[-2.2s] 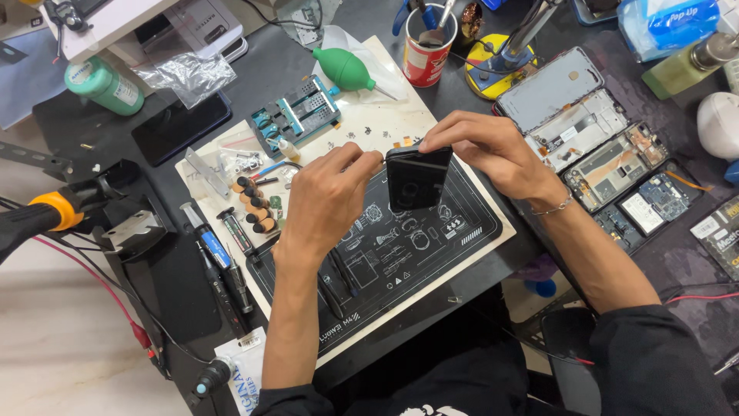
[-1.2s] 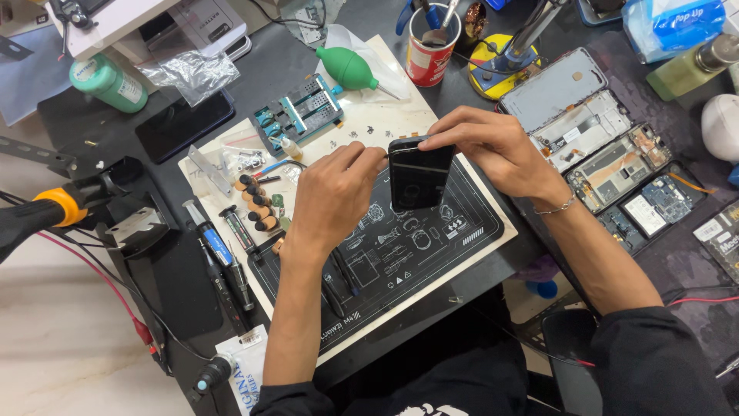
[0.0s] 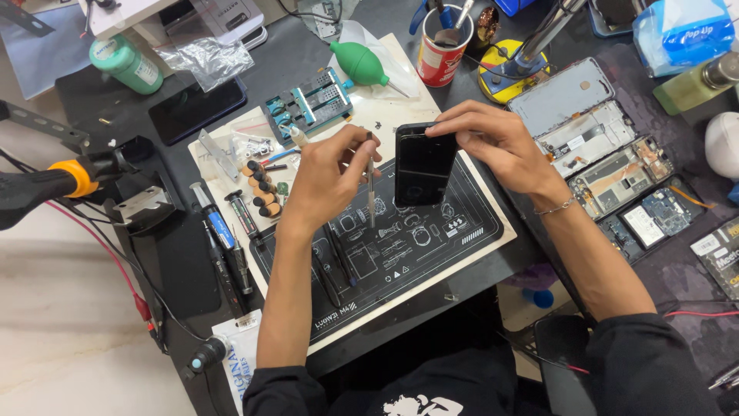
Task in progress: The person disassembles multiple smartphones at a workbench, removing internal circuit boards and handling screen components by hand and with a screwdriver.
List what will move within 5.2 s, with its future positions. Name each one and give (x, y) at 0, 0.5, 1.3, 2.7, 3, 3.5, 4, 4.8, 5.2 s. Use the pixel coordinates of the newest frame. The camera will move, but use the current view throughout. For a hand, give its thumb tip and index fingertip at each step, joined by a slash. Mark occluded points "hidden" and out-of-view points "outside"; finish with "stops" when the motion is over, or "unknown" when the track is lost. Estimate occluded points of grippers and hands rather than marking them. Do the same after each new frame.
phone display panel with orange flex cable: (424, 169) (424, 166) (413, 163) (400, 199) (407, 193) (408, 186) (406, 183) stops
black phone chassis frame: (426, 163) (426, 159) (418, 158) (404, 192) (411, 185) (422, 176) (424, 174) (418, 171) (418, 168)
slim silver metal pry tool: (371, 185) (367, 208) (306, 271) (344, 251) stops
left hand: (373, 145)/(374, 147) (363, 145)/(361, 146) (297, 183)/(298, 190) (351, 176)/(343, 175) (383, 167)/(373, 166) (386, 158)/(380, 158) (388, 149)/(384, 147) (425, 207)/(406, 134) (422, 201)/(407, 132)
right hand: (458, 136)/(436, 134) (453, 125)/(430, 123) (439, 121)/(424, 106) (415, 157)/(401, 145) (422, 152)/(411, 138) (435, 146)/(420, 116) (447, 161)/(416, 119) (442, 159)/(412, 115) (441, 160)/(415, 114)

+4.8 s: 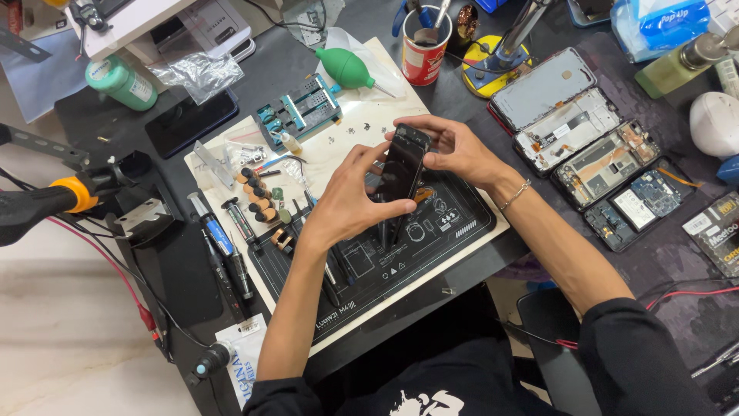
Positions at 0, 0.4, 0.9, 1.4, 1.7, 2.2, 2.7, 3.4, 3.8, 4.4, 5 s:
phone display panel with orange flex cable: (396, 187) (393, 185) (386, 172) (360, 161) (348, 153) (328, 149) (316, 139) (323, 144) (340, 154) (343, 159) (343, 160)
black phone chassis frame: (405, 176) (404, 173) (417, 162) (425, 154) (430, 150) (433, 148) (430, 148) (434, 149) (428, 160) (420, 170) (420, 174)
left hand: (414, 211)/(391, 140) (410, 206)/(391, 138) (401, 194)/(378, 123) (378, 178)/(348, 110) (365, 173)/(332, 105) (341, 167)/(306, 101) (331, 158)/(286, 95) (323, 155)/(305, 100) (317, 128)/(348, 125) (318, 130)/(361, 121) (317, 132)/(359, 122)
right hand: (427, 164)/(396, 121) (425, 164)/(399, 119) (434, 160)/(413, 101) (446, 149)/(423, 91) (455, 141)/(430, 86) (462, 130)/(435, 83) (455, 137)/(430, 84) (462, 119)/(428, 84) (453, 115)/(417, 96) (440, 121)/(408, 114) (429, 141)/(419, 131)

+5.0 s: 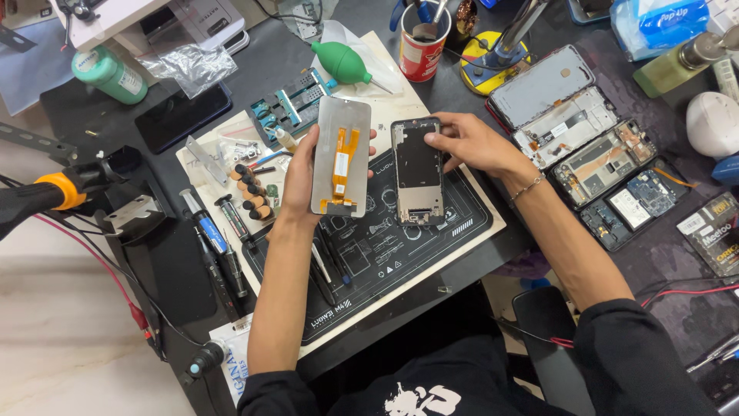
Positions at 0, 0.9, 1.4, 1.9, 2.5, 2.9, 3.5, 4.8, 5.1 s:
phone display panel with orange flex cable: (341, 156) (353, 163) (351, 161) (351, 160) (352, 161) (354, 162) (375, 162) (435, 167) (448, 169)
black phone chassis frame: (418, 171) (413, 182) stops
left hand: (314, 127)/(357, 118) (330, 136)/(368, 132) (326, 134)/(352, 136) (328, 134)/(352, 134) (328, 135)/(353, 134) (330, 136)/(355, 136) (351, 142)/(370, 139) (418, 163)/(422, 160) (432, 163)/(434, 160)
right hand: (426, 137)/(417, 128) (420, 155)/(420, 129) (420, 160)/(422, 135) (413, 155)/(410, 132) (423, 147)/(423, 126) (422, 148)/(424, 126) (406, 156)/(403, 154) (467, 164)/(458, 156) (482, 168)/(473, 156)

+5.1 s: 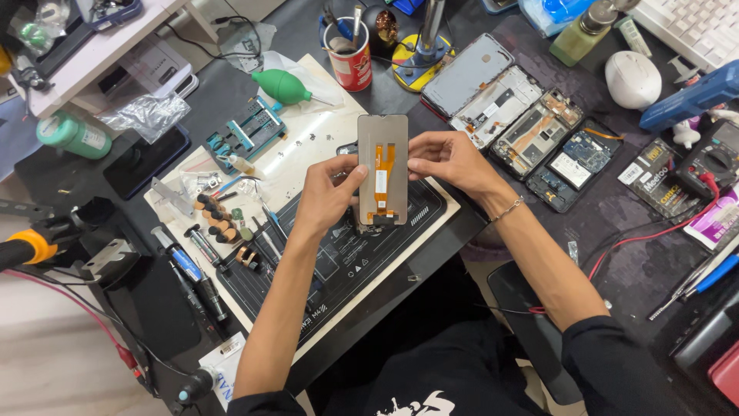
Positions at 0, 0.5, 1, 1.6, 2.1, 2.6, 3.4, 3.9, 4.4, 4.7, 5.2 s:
phone display panel with orange flex cable: (382, 170) (427, 160) (437, 175) (543, 149) (606, 150) (615, 153) stops
left hand: (365, 168)/(369, 165) (408, 155)/(411, 152) (416, 170)/(420, 164) (518, 136)/(519, 126) (578, 141)/(588, 125) (593, 148)/(597, 134) (568, 161)/(596, 134) (562, 180)/(575, 157) (563, 182)/(579, 156) (552, 183)/(575, 159) (556, 182)/(576, 160)
right hand: (412, 163)/(403, 154) (457, 159)/(448, 143) (467, 169)/(456, 156) (572, 155)/(564, 150) (622, 164)/(627, 158) (626, 169)/(629, 164) (624, 169)/(626, 169) (627, 166)/(630, 165) (631, 168)/(640, 161) (649, 166)/(665, 139) (649, 165)/(663, 139)

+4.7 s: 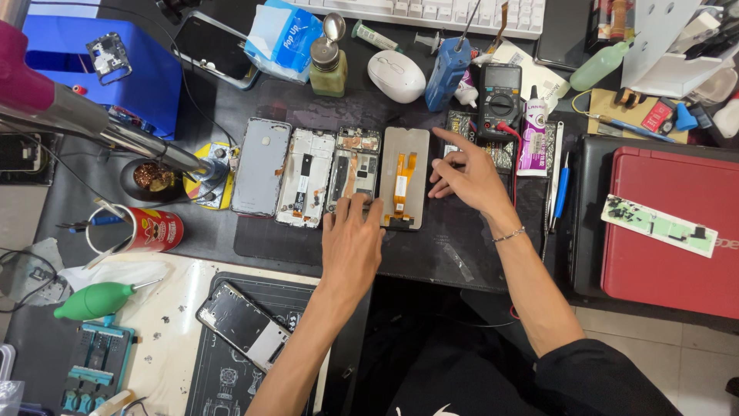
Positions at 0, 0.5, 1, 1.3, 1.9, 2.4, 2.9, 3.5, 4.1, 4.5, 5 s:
left hand: (378, 234)/(378, 205) (380, 231)/(380, 206) (376, 233)/(377, 209) (376, 233)/(375, 209) (377, 232)/(377, 208) (372, 232)/(375, 207) (377, 228)/(371, 206) (281, 230)/(279, 240) (197, 334)/(192, 331) (217, 349)/(204, 347) (215, 353)/(189, 343)
right hand: (438, 165)/(435, 133) (438, 163)/(434, 132) (454, 152)/(440, 143) (453, 148)/(440, 142) (437, 170)/(437, 133) (432, 174)/(431, 130) (437, 159)/(438, 136) (368, 190)/(373, 191) (263, 303)/(253, 285) (251, 316)/(254, 296) (246, 311)/(247, 299)

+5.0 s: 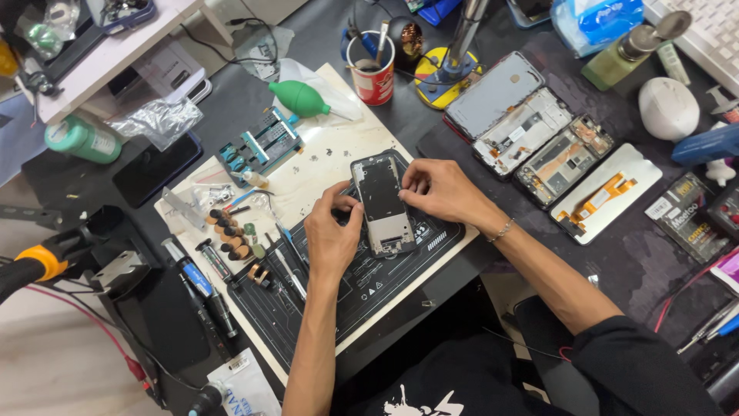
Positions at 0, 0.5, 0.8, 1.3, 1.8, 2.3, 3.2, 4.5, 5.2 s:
black phone chassis frame: (383, 206) (380, 202) (381, 198) (380, 190) (380, 190) (381, 190) (382, 190) (383, 186) (382, 194)
left hand: (359, 205)/(347, 182) (360, 209)/(348, 179) (360, 219)/(348, 176) (365, 222)/(346, 170) (364, 220)/(349, 172) (363, 219)/(350, 172) (366, 223)/(350, 173) (360, 223)/(349, 173) (361, 217)/(369, 192)
right hand: (402, 194)/(407, 187) (404, 198)/(407, 187) (408, 197)/(401, 181) (406, 185)/(385, 175) (405, 187)/(385, 180) (406, 185)/(384, 180) (406, 185)/(385, 181) (410, 181)/(389, 178) (392, 206)/(377, 175)

